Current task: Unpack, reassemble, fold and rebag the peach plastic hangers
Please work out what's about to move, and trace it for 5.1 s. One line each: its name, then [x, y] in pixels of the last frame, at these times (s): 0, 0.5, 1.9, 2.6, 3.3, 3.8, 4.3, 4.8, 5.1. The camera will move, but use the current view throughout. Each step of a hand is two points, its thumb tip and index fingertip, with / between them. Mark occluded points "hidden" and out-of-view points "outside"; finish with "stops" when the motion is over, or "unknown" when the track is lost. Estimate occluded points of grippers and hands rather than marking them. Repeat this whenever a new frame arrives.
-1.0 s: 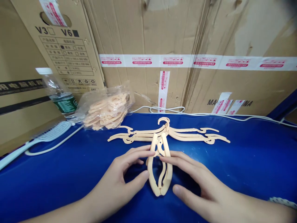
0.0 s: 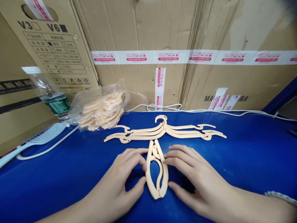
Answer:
peach plastic folding hanger: [157, 168] [158, 166] [153, 161] stops
peach plastic folding hanger: [165, 131] [165, 131] [165, 123] [167, 122] [174, 112] [178, 109] [164, 121] [158, 123] [159, 125]
left hand: [143, 175]/[146, 176] [150, 191]/[165, 175] [131, 146]/[138, 147] [133, 149]/[142, 148] [132, 137]/[131, 126] [127, 142]/[126, 120] [133, 149]/[134, 123] [136, 139]/[134, 142] [136, 139]/[135, 143]
right hand: [171, 183]/[161, 166] [177, 140]/[173, 124] [199, 129]/[192, 126] [198, 131]/[199, 134] [202, 127]/[198, 124] [203, 126]/[201, 126] [198, 134]/[195, 134] [203, 137]/[189, 133] [215, 136]/[194, 129]

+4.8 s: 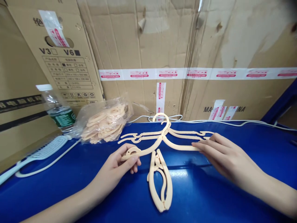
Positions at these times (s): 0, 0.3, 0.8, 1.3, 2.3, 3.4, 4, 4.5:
peach plastic folding hanger: [160, 179] [160, 179] [160, 179] [160, 179] [160, 179] [160, 179] [161, 172] [159, 170]
peach plastic folding hanger: [162, 137] [163, 139] [161, 136] [166, 151] [167, 182] [175, 175] [184, 173] [181, 171]
left hand: [141, 154]/[139, 157] [141, 154]/[139, 158] [142, 154]/[141, 157] [141, 155]/[140, 155] [152, 173]/[149, 166] [153, 215]/[158, 161] outside/[179, 203] outside/[179, 197]
right hand: [207, 151]/[193, 146] [219, 150]/[197, 143] [206, 149]/[196, 137] [204, 146]/[198, 138] [198, 210]/[178, 176] [205, 214]/[180, 169] [189, 199]/[175, 161] [190, 197]/[170, 168]

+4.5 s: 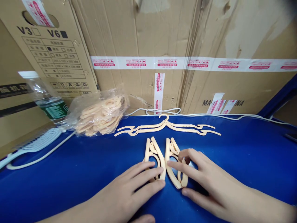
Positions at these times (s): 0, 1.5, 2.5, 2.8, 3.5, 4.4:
peach plastic folding hanger: [166, 125] [166, 125] [168, 127] [170, 128] [178, 115] [160, 133]
left hand: [155, 222]/[173, 187] [149, 206]/[165, 182] [139, 182]/[153, 174] [139, 181]/[152, 171] [134, 155]/[138, 145] [136, 150]/[142, 148]
right hand: [185, 187]/[166, 160] [191, 173]/[175, 148] [195, 139]/[189, 136] [196, 138]/[194, 139] [200, 133]/[202, 132] [199, 147]/[189, 141]

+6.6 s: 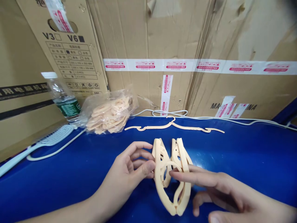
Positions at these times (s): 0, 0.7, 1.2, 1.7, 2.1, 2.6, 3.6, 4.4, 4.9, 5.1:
peach plastic folding hanger: [162, 165] [162, 165] [162, 165] [161, 158] [157, 158] [154, 153] [155, 151] [154, 154] stops
peach plastic folding hanger: [180, 162] [180, 162] [180, 162] [180, 162] [179, 160] [174, 155] stops
peach plastic folding hanger: [172, 177] [176, 172] [188, 168] [202, 160] [198, 162] [193, 157] stops
peach plastic folding hanger: [172, 123] [172, 123] [172, 123] [172, 123] [172, 123] [172, 123] [172, 123] [172, 123] [174, 123] [180, 126]
left hand: [159, 161]/[154, 153] [158, 166]/[168, 162] [159, 195]/[162, 183] [167, 212]/[178, 188] [161, 208]/[183, 187] [159, 212]/[176, 178] [146, 177]/[166, 173] [145, 164]/[156, 168] [145, 165]/[156, 168] [144, 165]/[156, 170]
right hand: [211, 221]/[181, 178] outside/[184, 185] [217, 203]/[192, 163] [222, 192]/[198, 152] [215, 192]/[194, 154] [202, 177]/[187, 152] [202, 167]/[193, 157] [205, 142]/[200, 135] [203, 144]/[198, 130] [206, 138]/[202, 137]

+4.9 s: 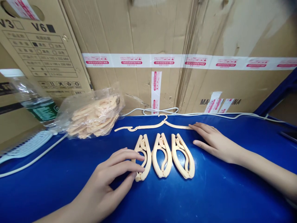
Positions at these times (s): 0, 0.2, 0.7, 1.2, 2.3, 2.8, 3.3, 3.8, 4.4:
peach plastic folding hanger: [164, 121] [170, 124] [172, 117] [179, 108] [159, 129] [161, 128] [161, 128] [162, 141] [162, 186]
left hand: [132, 171]/[144, 173] [131, 171]/[144, 175] [131, 170]/[142, 159] [124, 150]/[121, 132] [128, 149]/[133, 153] [130, 148]/[133, 158] [132, 149]/[134, 160] [129, 147]/[129, 153] [141, 160]/[140, 159]
right hand: [193, 141]/[188, 127] [196, 136]/[192, 134] [200, 130]/[201, 132] [204, 128]/[205, 129] [198, 144]/[192, 137] [214, 142]/[198, 136] [208, 143]/[197, 135] [200, 138]/[195, 133] [187, 175]/[186, 174]

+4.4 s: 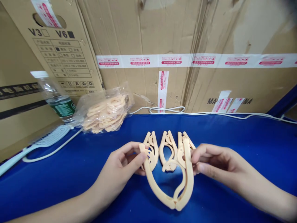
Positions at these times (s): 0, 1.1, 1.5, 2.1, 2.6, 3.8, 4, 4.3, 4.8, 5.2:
peach plastic folding hanger: [151, 151] [151, 151] [151, 151] [151, 151] [151, 147] [144, 122] [145, 125] stops
peach plastic folding hanger: [168, 149] [168, 149] [168, 149] [168, 149] [168, 149] [159, 122] [159, 126] [160, 127] [160, 128] [161, 129]
peach plastic folding hanger: [186, 151] [186, 151] [186, 151] [186, 151] [186, 151] [172, 121] [171, 124] stops
peach plastic folding hanger: [170, 175] [169, 161] [174, 174] [209, 148] [211, 152] [187, 120] [186, 122] stops
left hand: [151, 151]/[149, 152] [157, 182]/[164, 157] [155, 200]/[161, 164] [149, 182]/[163, 167] [155, 191]/[168, 170] [157, 150]/[161, 130] [154, 146]/[160, 132] [151, 146]/[158, 140] [150, 144]/[154, 142] [149, 144]/[154, 143]
right hand: [194, 167]/[192, 167] [204, 203]/[185, 166] [203, 200]/[184, 171] [212, 148]/[205, 147] [215, 174]/[196, 145] [168, 140]/[163, 125] [170, 138]/[166, 125] [173, 136]/[169, 127] [173, 136]/[170, 127] [173, 136]/[170, 130]

